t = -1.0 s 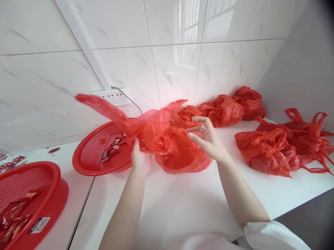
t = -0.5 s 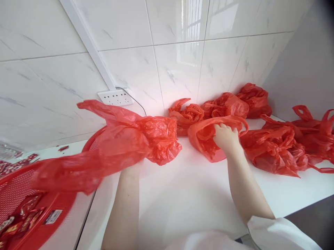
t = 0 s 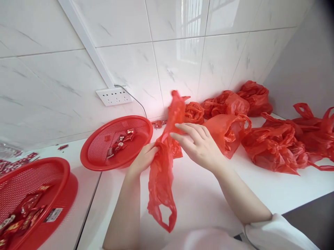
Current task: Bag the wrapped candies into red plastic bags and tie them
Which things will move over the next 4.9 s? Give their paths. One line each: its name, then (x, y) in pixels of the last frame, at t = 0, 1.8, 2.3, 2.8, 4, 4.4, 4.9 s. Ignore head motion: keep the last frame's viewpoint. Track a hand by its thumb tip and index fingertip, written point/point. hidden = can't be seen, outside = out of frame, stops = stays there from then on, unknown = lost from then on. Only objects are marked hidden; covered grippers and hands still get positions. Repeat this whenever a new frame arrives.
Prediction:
red plastic bag: (164, 160) (181, 150) (183, 149) (178, 164) (173, 169) (172, 169) (170, 170)
left hand: (162, 148)/(164, 154) (172, 154)/(174, 150) (173, 156)/(175, 152) (166, 168)/(161, 167) (164, 177)/(162, 161) (160, 170)/(160, 165) (158, 172)/(158, 170)

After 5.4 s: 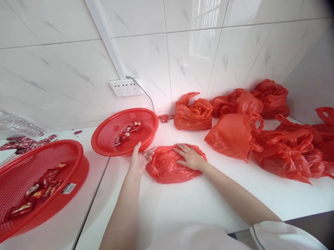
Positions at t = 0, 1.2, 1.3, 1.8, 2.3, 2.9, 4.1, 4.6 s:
red plastic bag: (173, 165) (181, 165) stops
red plastic colander basket: (125, 132) (143, 114) (152, 115) (152, 115) (154, 114) (149, 115) (162, 115) (166, 114)
dark red and white wrapped candy: hidden hidden hidden (169, 142) (171, 145) (178, 143) (184, 164) (184, 164)
shiny red wrapped candy: hidden hidden hidden (163, 133) (165, 134) (162, 134) (184, 146) (186, 149)
red wrapped candy: hidden hidden hidden (173, 134) (175, 135) (171, 135) (171, 140) (171, 142)
red wrapped candy with white lettering: hidden (152, 135) (157, 136) (155, 135) (158, 136) (154, 136) (163, 135) (166, 135)
left hand: (141, 143)/(149, 145) (156, 153)/(157, 145) (159, 155)/(161, 147) (159, 154)/(159, 147) (159, 155)/(159, 147) (157, 153)/(157, 147) (160, 156)/(160, 149) (162, 156)/(163, 149)
right hand: (177, 161)/(174, 149) (167, 149)/(163, 139) (164, 157)/(161, 142) (175, 150)/(169, 148) (175, 157)/(168, 144) (179, 145)/(176, 137) (182, 141)/(181, 143) (174, 157)/(171, 140)

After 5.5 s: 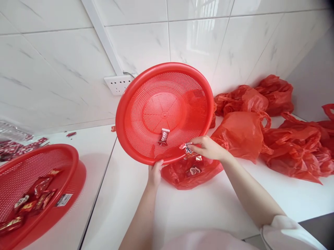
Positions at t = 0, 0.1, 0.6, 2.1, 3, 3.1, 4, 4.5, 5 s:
red plastic colander basket: (164, 114) (165, 114) (170, 115) (162, 113) (146, 119) (149, 116) (203, 69) (132, 110) outside
red plastic colander basket: (36, 191) (36, 191) (36, 191) (36, 191) (36, 191) (36, 191) outside (63, 175) hidden
red wrapped candy: (187, 148) (192, 142) (208, 151) hidden hidden hidden hidden hidden hidden
red wrapped candy with white lettering: (164, 135) (164, 136) (166, 136) (173, 137) hidden hidden hidden hidden hidden
left hand: (163, 158)/(160, 149) (163, 159)/(160, 149) (164, 159)/(163, 152) (163, 159)/(162, 150) (153, 154)/(155, 150) (154, 155)/(156, 150) (66, 187)/(71, 186) (101, 174)/(107, 167) unknown
right hand: (189, 145)/(189, 150) (193, 137)/(191, 143) (198, 127)/(203, 147) (184, 150)/(180, 150) (195, 157)/(190, 151) (195, 142)/(191, 136) (237, 115)/(229, 114) (196, 132)/(189, 135) (75, 209)/(70, 223)

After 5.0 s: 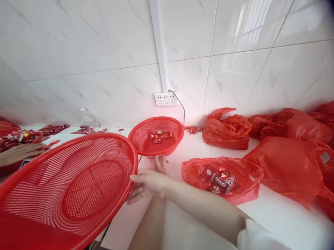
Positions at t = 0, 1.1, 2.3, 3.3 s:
red plastic bag: (222, 178) (222, 178) (220, 178) (220, 160)
red plastic colander basket: (70, 193) (91, 170) stops
right hand: (129, 176)/(124, 184) (116, 182)/(115, 182) (262, 180)/(257, 171) (246, 143)/(268, 118)

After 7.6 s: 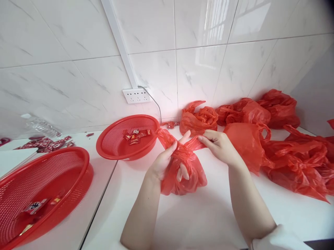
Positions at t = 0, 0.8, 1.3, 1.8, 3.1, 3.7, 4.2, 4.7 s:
red plastic bag: (184, 169) (179, 163) (182, 172) (186, 169) (184, 166) (195, 159) (199, 153) (324, 120)
left hand: (176, 142)/(190, 140) (185, 158)/(189, 153) (190, 166)/(193, 165) (178, 148)/(174, 148) (182, 154)/(185, 152) (171, 153)/(173, 156) (175, 147)/(175, 145) (177, 149)/(177, 148)
right hand: (199, 138)/(209, 148) (199, 151)/(188, 138) (193, 158)/(178, 144) (184, 148)/(176, 149) (199, 137)/(202, 136) (213, 135)/(210, 136) (204, 144)/(197, 141) outside

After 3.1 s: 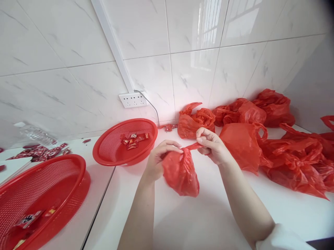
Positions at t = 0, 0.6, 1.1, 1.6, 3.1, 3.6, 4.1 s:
red plastic bag: (181, 171) (193, 163) (197, 156) (319, 118) (315, 151) stops
red plastic bag of spare bags: (241, 146) (241, 146) (241, 146) (241, 146) (193, 158) (225, 149) (261, 145)
left hand: (180, 158)/(183, 156) (170, 157)/(171, 160) (173, 151)/(173, 148) (175, 152)/(175, 152) (191, 168)/(184, 154) unknown
right hand: (196, 140)/(199, 139) (210, 137)/(208, 138) (202, 147)/(196, 144) outside (198, 163)/(192, 163) (222, 142)/(223, 141) (210, 141)/(206, 123)

